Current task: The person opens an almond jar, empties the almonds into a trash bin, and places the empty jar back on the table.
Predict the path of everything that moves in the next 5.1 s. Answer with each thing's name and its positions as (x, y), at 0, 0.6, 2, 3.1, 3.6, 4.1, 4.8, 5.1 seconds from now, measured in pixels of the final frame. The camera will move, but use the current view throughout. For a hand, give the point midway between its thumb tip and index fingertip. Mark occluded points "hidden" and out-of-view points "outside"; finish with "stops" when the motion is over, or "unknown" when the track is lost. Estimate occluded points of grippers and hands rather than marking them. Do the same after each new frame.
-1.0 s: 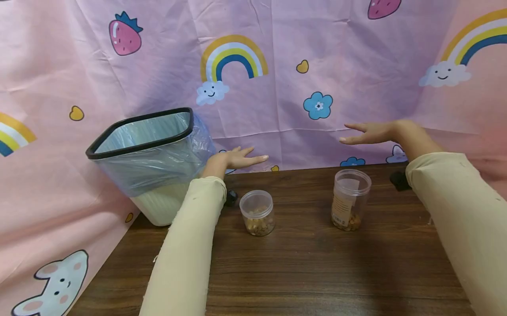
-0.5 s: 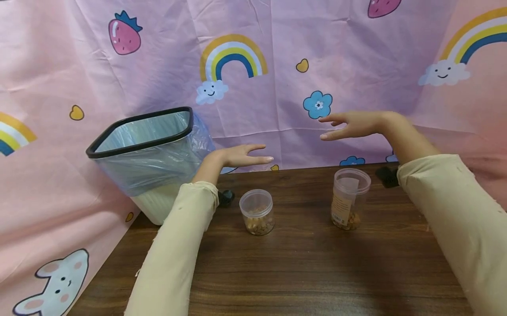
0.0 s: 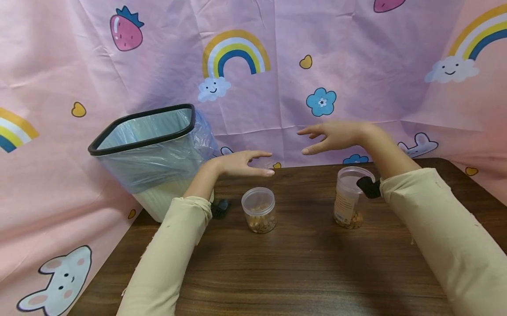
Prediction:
short clear plastic almond jar: (260, 214) (260, 214) (260, 214) (259, 214) (261, 213) (267, 208) (271, 206) (273, 203)
left hand: (265, 164) (256, 182) (250, 200) (252, 201) (254, 200) (257, 195) stops
right hand: (292, 144) (278, 164) (271, 201) (264, 207) (264, 208) (269, 202) (271, 198) (272, 198)

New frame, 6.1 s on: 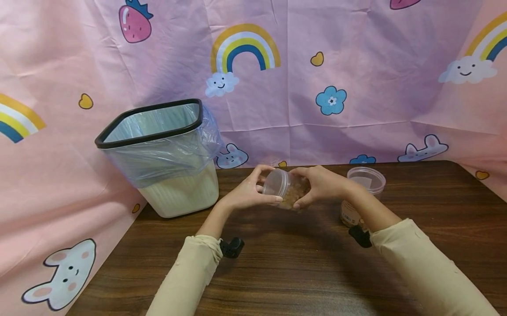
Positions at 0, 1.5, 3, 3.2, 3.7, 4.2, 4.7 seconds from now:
short clear plastic almond jar: (290, 190) (296, 192) (300, 192) stops
round clear plastic lid: (276, 186) (283, 189) stops
left hand: (270, 183) (276, 183) (281, 184) (283, 189) (278, 181) (283, 188) (278, 183)
right hand: (282, 191) (292, 190) (296, 190) stops

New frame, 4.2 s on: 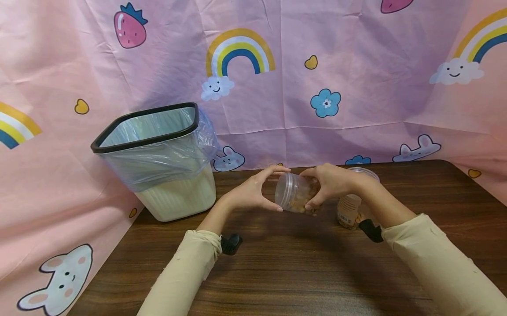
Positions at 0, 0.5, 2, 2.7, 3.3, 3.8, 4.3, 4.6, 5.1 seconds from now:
round clear plastic lid: (284, 190) (281, 192) (265, 211) (262, 214) (258, 220) (258, 223) stops
left hand: (279, 190) (274, 185) (256, 208) (252, 209) (246, 219) (245, 222) (245, 225) (244, 225) (242, 219)

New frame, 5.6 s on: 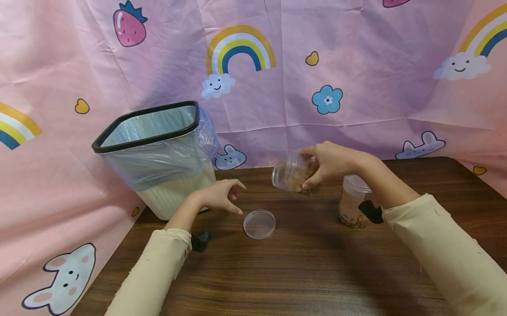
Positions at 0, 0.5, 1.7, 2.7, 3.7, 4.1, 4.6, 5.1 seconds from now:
short clear plastic almond jar: (293, 174) (279, 160) (258, 123) (220, 107) (200, 103) (195, 102) (188, 103) (184, 105)
left hand: (236, 201) (223, 179) (189, 132) (162, 136) stops
right hand: (292, 171) (278, 158) (254, 119) (214, 104) (192, 99) (188, 99) (183, 99) (181, 97)

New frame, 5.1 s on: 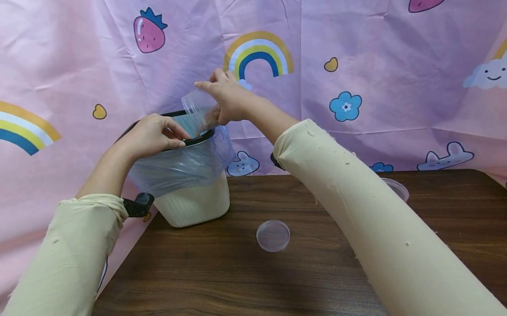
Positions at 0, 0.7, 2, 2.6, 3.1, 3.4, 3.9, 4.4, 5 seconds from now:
short clear plastic almond jar: (202, 110) (198, 111) (196, 112) (195, 112) (194, 113) (193, 113) (188, 107) (192, 113) (188, 103)
right hand: (199, 102) (196, 102) (190, 105) (190, 102) (191, 100) (191, 101) (184, 91) (185, 100) (181, 92)

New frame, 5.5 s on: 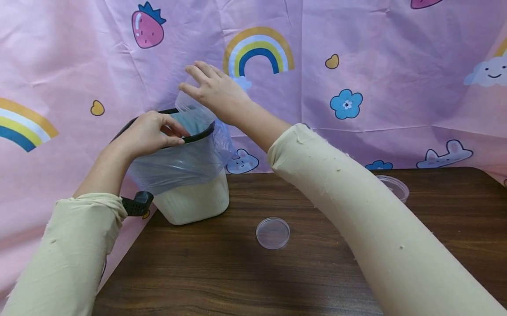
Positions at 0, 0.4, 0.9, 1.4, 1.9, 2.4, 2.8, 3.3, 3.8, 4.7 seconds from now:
short clear plastic almond jar: (195, 105) (207, 101) (225, 101) (246, 104) (261, 109) (268, 117) (272, 123) (276, 133) (284, 146) (295, 169)
right hand: (189, 93) (205, 92) (224, 94) (244, 100) (254, 108) (264, 116) (269, 124) (273, 134) (280, 144) (291, 168)

